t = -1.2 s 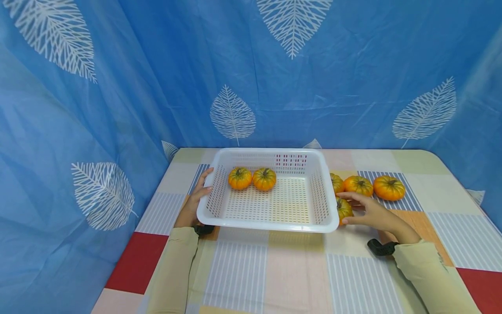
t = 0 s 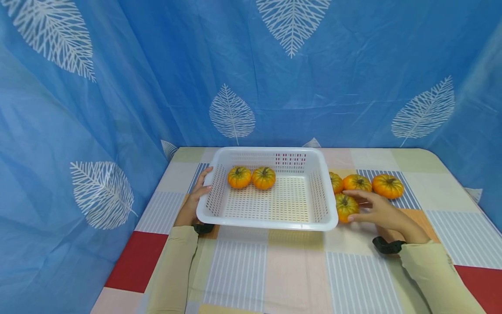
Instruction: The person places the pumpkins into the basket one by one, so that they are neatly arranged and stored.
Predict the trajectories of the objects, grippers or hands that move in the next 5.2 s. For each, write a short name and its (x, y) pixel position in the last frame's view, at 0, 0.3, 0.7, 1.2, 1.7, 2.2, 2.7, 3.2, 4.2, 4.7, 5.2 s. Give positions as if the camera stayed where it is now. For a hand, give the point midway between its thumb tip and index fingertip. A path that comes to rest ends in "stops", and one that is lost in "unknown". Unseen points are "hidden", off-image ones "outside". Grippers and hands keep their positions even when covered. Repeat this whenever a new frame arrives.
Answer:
small orange pumpkin with green top: (346, 208) (350, 206) (356, 203) (360, 199) (356, 191) (346, 187) (336, 183) (325, 179) (300, 173) (293, 172) (290, 174)
right hand: (349, 206) (354, 204) (363, 201) (367, 198) (363, 191) (352, 185) (342, 181) (329, 176) (304, 169) (296, 168) (293, 170)

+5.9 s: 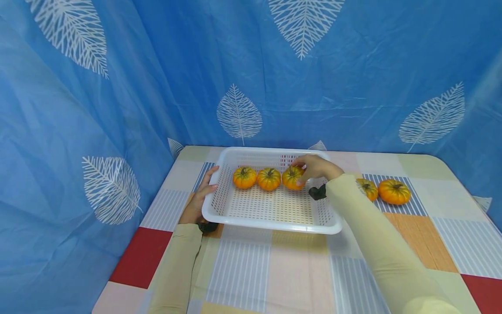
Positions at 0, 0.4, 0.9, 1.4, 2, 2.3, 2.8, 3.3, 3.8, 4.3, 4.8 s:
right hand: (296, 175) (295, 178) (296, 177) (297, 175) (300, 174) (304, 174) (316, 175) (329, 179) (342, 185) (362, 178) (390, 170)

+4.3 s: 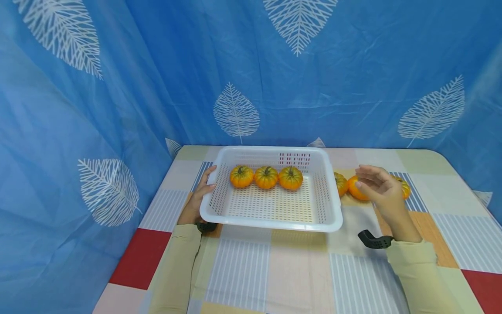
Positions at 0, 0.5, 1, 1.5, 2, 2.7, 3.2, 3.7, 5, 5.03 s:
small orange pumpkin with green top: (402, 188) (402, 188) (402, 188) (402, 188) (402, 188) (396, 188) (397, 187) (401, 180) (372, 171) (370, 171)
right hand: (360, 175) (388, 167) (412, 169) (412, 176) (406, 183) (405, 186) (408, 185) (410, 177) (375, 167) (374, 168)

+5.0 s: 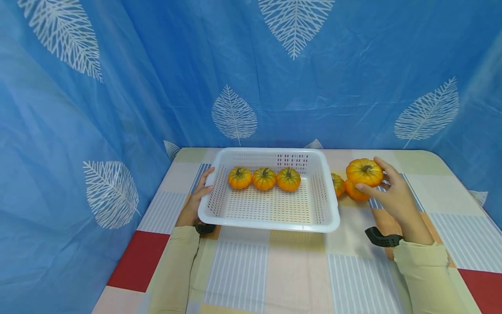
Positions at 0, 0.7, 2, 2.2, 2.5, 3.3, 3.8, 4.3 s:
small orange pumpkin with green top: (364, 174) (347, 178) (310, 185) (303, 186) (293, 188) (276, 187) (266, 188) (252, 193)
right hand: (370, 169) (353, 175) (312, 185) (305, 185) (296, 187) (278, 185) (267, 187) (253, 191)

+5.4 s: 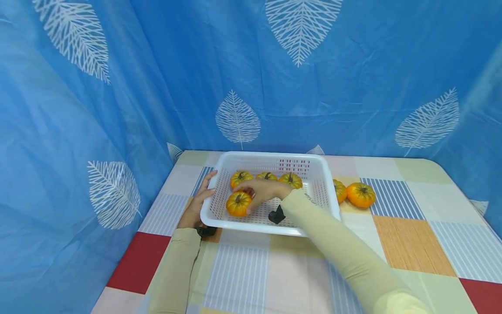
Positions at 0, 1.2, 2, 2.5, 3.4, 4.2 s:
right hand: (241, 202) (238, 199) (240, 189) (242, 184) (263, 179) (295, 179)

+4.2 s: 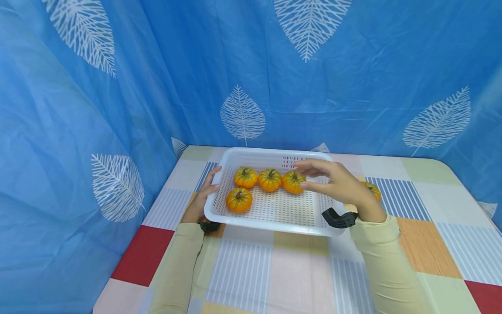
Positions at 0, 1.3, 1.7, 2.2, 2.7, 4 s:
right hand: (300, 177) (339, 179) (351, 174) (366, 170) (372, 172) (374, 184)

